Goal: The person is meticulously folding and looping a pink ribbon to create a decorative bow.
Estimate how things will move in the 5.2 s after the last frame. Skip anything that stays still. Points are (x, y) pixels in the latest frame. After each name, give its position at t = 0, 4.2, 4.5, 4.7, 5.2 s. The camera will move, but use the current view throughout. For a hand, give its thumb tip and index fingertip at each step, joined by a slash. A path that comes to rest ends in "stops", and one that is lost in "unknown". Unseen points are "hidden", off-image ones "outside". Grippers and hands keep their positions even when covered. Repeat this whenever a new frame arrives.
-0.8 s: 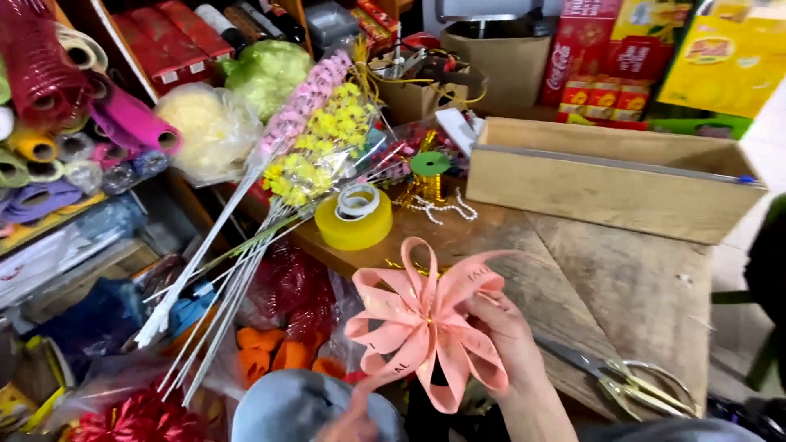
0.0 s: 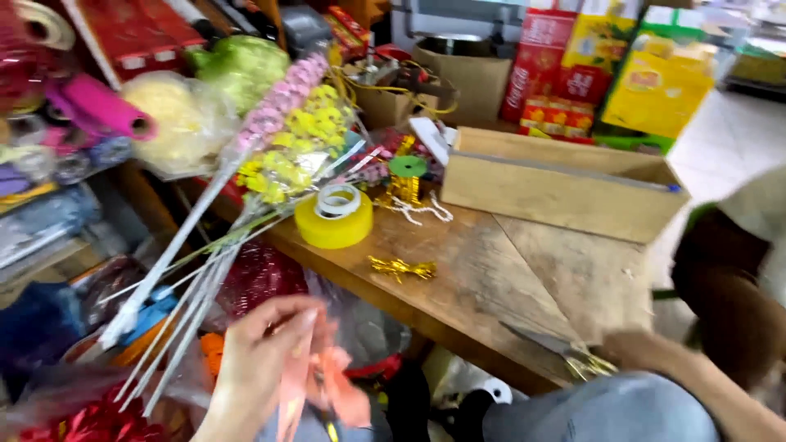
pink ribbon bow: (332, 378) (444, 278) stops
gold-handled scissors: (580, 357) outside outside (458, 433) (460, 397)
left hand: (313, 315)/(318, 305) (443, 329)/(433, 287) (443, 326)/(430, 282) (446, 329)/(431, 285) (450, 330)/(437, 284)
right hand: (605, 347)/(596, 338) outside outside outside (475, 409)/(438, 419)

